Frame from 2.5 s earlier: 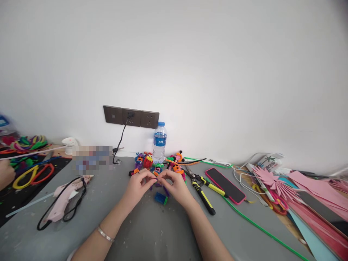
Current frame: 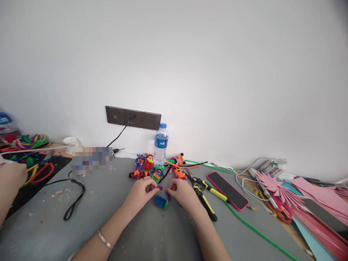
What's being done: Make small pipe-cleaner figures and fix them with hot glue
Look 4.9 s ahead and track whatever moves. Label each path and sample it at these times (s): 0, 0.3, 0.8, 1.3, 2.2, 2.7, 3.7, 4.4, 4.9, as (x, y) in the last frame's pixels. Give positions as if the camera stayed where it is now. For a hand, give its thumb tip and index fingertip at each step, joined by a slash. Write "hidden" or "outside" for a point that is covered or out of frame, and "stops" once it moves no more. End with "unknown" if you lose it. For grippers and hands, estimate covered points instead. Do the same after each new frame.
long purple pipe cleaner: (168, 195) (167, 195) (163, 177) (161, 181) (160, 178) (161, 179) (158, 180) (161, 180) (160, 183)
left hand: (158, 188)/(156, 191) (155, 189)/(156, 190) (156, 188)/(158, 180) (159, 184)/(159, 184) (158, 181)/(158, 179) (158, 183)/(158, 183) (157, 181)/(155, 183) (158, 182)/(159, 183) (159, 188)/(161, 188)
right hand: (168, 191)/(170, 193) (169, 194)/(170, 196) (164, 179)/(166, 176) (161, 179)/(162, 176) (163, 177)/(164, 177) (162, 177)/(164, 177) (161, 179)/(164, 176) (163, 176)/(165, 172) (162, 178)/(164, 173)

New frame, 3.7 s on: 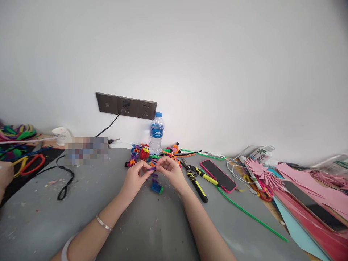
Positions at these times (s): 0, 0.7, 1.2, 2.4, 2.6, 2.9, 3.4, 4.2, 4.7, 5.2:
long purple pipe cleaner: (153, 168) (156, 168) (155, 171) (155, 168) (156, 167) (156, 168) (159, 173) stops
left hand: (152, 170)/(150, 172) (153, 170)/(154, 171) (154, 176)/(157, 176) (153, 173)/(152, 173) (153, 171)/(152, 172) (153, 170)/(153, 168) (155, 172)/(158, 175) (157, 176)/(155, 176) (157, 174)/(155, 175) (157, 175)/(158, 171)
right hand: (156, 167)/(159, 165) (158, 164)/(160, 161) (157, 166)/(159, 161) (155, 168)/(157, 165) (156, 167)/(158, 166) (157, 168)/(159, 168) (160, 173)/(162, 172) (160, 171)/(160, 169) (159, 170)/(161, 170) (158, 169)/(162, 173)

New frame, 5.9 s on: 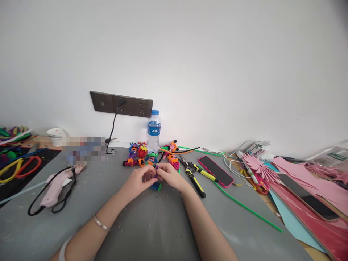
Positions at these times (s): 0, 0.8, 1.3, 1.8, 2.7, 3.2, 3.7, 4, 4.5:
long purple pipe cleaner: (156, 171) (155, 169) (152, 171) (150, 175) (149, 166) (153, 165) (158, 164) (150, 161) (147, 162)
left hand: (156, 179)/(155, 177) (154, 174)/(151, 176) (153, 171)/(151, 173) (153, 171)/(150, 173) (150, 168)/(151, 169) (150, 168)/(147, 175) (152, 171)/(149, 177) (147, 162)/(146, 163) (147, 161)/(146, 164)
right hand: (155, 170)/(159, 177) (155, 167)/(157, 173) (153, 169)/(152, 167) (151, 170)/(153, 169) (152, 167)/(154, 170) (159, 161)/(161, 162) (165, 156)/(166, 156) (157, 163)/(158, 162) (152, 168)/(156, 170)

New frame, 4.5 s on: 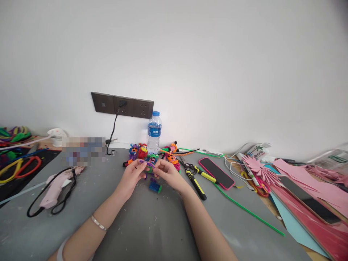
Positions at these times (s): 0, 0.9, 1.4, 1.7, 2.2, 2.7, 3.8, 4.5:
long purple pipe cleaner: (148, 163) (151, 161) (158, 164) (160, 161) (160, 159) (161, 160) (163, 162) (163, 164)
left hand: (148, 163)/(147, 166) (148, 162)/(143, 168) (150, 166)/(146, 172) (154, 168)/(147, 174) (155, 169)/(152, 174) (156, 171)/(154, 176) (151, 166)/(150, 168) (149, 164)/(148, 167)
right hand: (153, 169)/(157, 171) (159, 162)/(161, 165) (166, 157)/(168, 161) (159, 163)/(159, 161) (155, 167)/(154, 165) (155, 166)/(155, 168) (155, 165)/(155, 166) (153, 167)/(154, 166)

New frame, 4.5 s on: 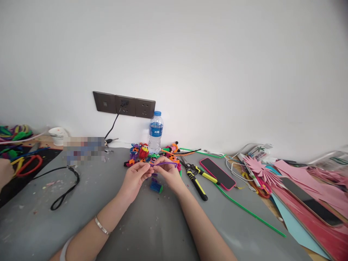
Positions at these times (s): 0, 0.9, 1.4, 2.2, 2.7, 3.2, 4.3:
left hand: (150, 164)/(149, 167) (152, 169)/(151, 170) (154, 167)/(154, 169) (144, 178)/(147, 174) (151, 166)/(148, 163) (157, 172)/(150, 171) (152, 166)/(149, 164)
right hand: (154, 167)/(156, 166) (156, 165)/(156, 167) (157, 163)/(157, 166) (159, 163)/(162, 164) (160, 162)/(163, 164) (159, 162)/(161, 164) (158, 167)/(158, 168)

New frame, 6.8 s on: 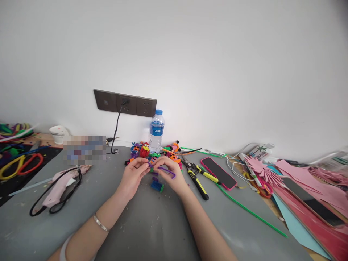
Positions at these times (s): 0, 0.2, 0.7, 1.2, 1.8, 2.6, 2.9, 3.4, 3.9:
long purple pipe cleaner: (163, 169) (163, 170) (165, 164) (167, 159) (167, 164) (165, 162) (163, 163) (163, 171) (162, 167)
left hand: (149, 163)/(146, 162) (150, 164)/(148, 163) (153, 167)/(151, 165) (153, 173)/(153, 173) (155, 170)/(155, 170) (153, 169)/(154, 170) (155, 166)/(156, 172) (161, 183)/(158, 187) (154, 167)/(152, 170)
right hand: (156, 169)/(155, 170) (154, 171)/(154, 168) (156, 167)/(156, 168) (160, 162)/(163, 163) (158, 168)/(163, 169) (161, 163)/(161, 166) (160, 167)/(160, 168) (160, 178)/(159, 179) (156, 166)/(158, 168)

